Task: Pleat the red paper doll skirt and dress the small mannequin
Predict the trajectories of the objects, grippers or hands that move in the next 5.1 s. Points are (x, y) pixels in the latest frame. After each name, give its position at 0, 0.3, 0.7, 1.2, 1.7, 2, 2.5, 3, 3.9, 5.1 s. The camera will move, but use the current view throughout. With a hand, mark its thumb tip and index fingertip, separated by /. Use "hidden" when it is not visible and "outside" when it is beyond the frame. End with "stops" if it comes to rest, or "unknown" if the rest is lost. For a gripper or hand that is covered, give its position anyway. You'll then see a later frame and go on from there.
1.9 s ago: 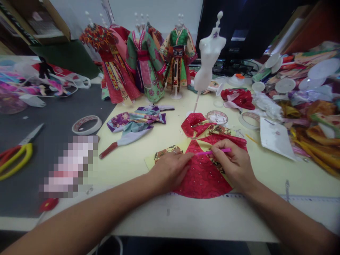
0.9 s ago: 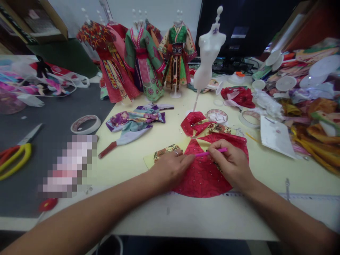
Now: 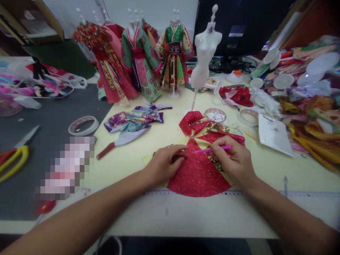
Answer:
left hand: (182, 158)/(189, 149) (181, 158)/(189, 148) (181, 159)/(189, 150) (180, 159)/(188, 148) (188, 159)/(188, 147) (189, 158)/(188, 148) (190, 156)/(189, 149) (182, 147)/(182, 140) (183, 149)/(184, 142) (182, 157)/(189, 148)
right hand: (213, 146)/(213, 151) (211, 144)/(212, 151) (207, 149)/(209, 154) (212, 143)/(213, 149) (212, 140)/(214, 147) (209, 142)/(211, 147) (216, 139)/(216, 147) (220, 148)/(218, 152) (221, 146)/(220, 150) (209, 148)/(210, 152)

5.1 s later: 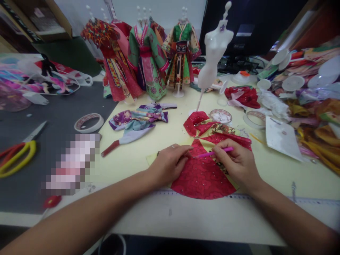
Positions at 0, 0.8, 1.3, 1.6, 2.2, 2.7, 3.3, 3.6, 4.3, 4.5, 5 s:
pink pen-like craft tool: (214, 153) (215, 157) (220, 152) (219, 142) (201, 153) (200, 154) (201, 153) (200, 154) (203, 144) (202, 144) (201, 148)
left hand: (186, 157)/(194, 149) (188, 162)/(196, 154) (189, 153)/(192, 145) (191, 151)/(191, 149) (199, 165)/(202, 165) (197, 164)/(203, 163) (197, 166)/(203, 166) (194, 168)/(198, 173) (197, 161)/(196, 153) (197, 161)/(195, 153) (198, 163)/(193, 154)
right hand: (215, 149)/(216, 154) (217, 153)/(217, 157) (225, 149)/(223, 152) (221, 154)/(213, 144) (203, 165)/(199, 164) (202, 166)/(197, 165) (203, 165)/(199, 165) (203, 166)/(199, 168) (205, 160)/(201, 158) (204, 161)/(200, 158) (201, 163)/(196, 161)

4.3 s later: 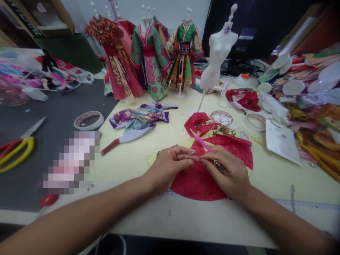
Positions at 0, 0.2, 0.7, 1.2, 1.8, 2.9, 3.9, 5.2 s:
pink pen-like craft tool: (204, 145) (203, 145) (202, 149) (203, 147) (202, 149) (202, 151) (221, 157) (215, 164)
left hand: (198, 162)/(197, 154) (198, 162)/(196, 154) (199, 164)/(194, 155) (200, 163)/(195, 154) (199, 164)/(195, 153) (203, 168)/(196, 153) (189, 152)/(183, 140) (189, 152)/(183, 140)
right hand: (205, 161)/(202, 159) (205, 162)/(200, 159) (202, 164)/(197, 162) (200, 162)/(200, 162) (200, 165)/(199, 163) (200, 166)/(199, 164) (222, 163)/(215, 155) (218, 168)/(211, 165)

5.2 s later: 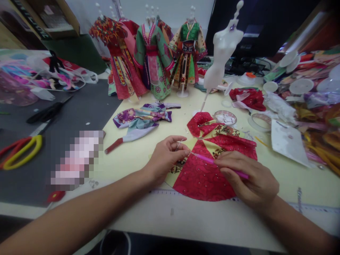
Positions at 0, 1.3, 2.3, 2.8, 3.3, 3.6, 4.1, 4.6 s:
pink pen-like craft tool: (219, 164) (209, 167) (208, 168) (210, 168) (218, 162) (250, 134) (213, 139) (203, 154)
left hand: (192, 152)/(186, 140) (185, 159)/(194, 150) (186, 160)/(194, 150) (185, 159)/(194, 148) (186, 157)/(192, 147) (188, 147)/(189, 139) (197, 153)/(200, 153) (201, 163)/(205, 163)
right hand: (222, 168)/(215, 165) (212, 169)/(210, 171) (210, 171)/(208, 171) (212, 170)/(209, 171) (222, 164)/(217, 165) (240, 157)/(240, 142) (213, 157)/(207, 146) (208, 162)/(200, 162)

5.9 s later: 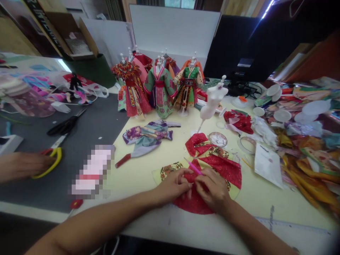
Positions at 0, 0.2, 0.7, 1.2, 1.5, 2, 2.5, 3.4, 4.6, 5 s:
pink pen-like craft tool: (198, 171) (198, 168) (197, 171) (196, 171) (196, 171) (196, 168) (193, 170) (206, 174) (204, 183) (206, 183)
left hand: (194, 186)/(195, 175) (194, 181)/(194, 170) (193, 185)/(196, 171) (191, 185)/(193, 188) (187, 181)/(189, 185) (189, 176)/(193, 172) (187, 181)/(196, 176) (188, 168)/(183, 161) stops
right hand: (200, 180)/(196, 182) (200, 181)/(196, 179) (197, 183)/(195, 183) (197, 183)/(196, 186) (198, 181)/(199, 187) (199, 178)/(193, 177) (199, 181)/(191, 174) (208, 182)/(201, 172) (208, 186)/(202, 184) (210, 187)/(204, 184)

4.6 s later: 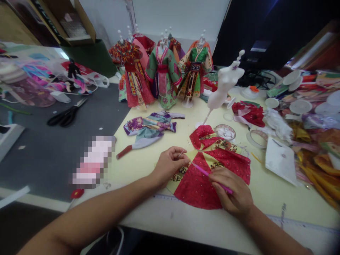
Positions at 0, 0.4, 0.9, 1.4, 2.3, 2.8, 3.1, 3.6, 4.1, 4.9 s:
pink pen-like craft tool: (211, 177) (213, 178) (219, 164) (211, 168) (210, 167) (209, 166) (209, 167) (211, 169) (211, 168) (267, 150)
left hand: (192, 160)/(186, 153) (191, 160)/(185, 153) (187, 163)/(191, 156) (188, 165)/(192, 161) (191, 165)/(199, 161) (191, 165)/(198, 161) (190, 166)/(197, 163) (191, 166)/(197, 162) (189, 162)/(195, 159) (180, 149)/(184, 141)
right hand: (215, 181)/(209, 179) (218, 182)/(211, 178) (221, 168)/(218, 164) (214, 169)/(211, 168) (212, 168)/(209, 166) (212, 168)/(209, 167) (211, 170)/(208, 168) (214, 171)/(211, 169) (214, 171)/(212, 169) (257, 159)/(260, 147)

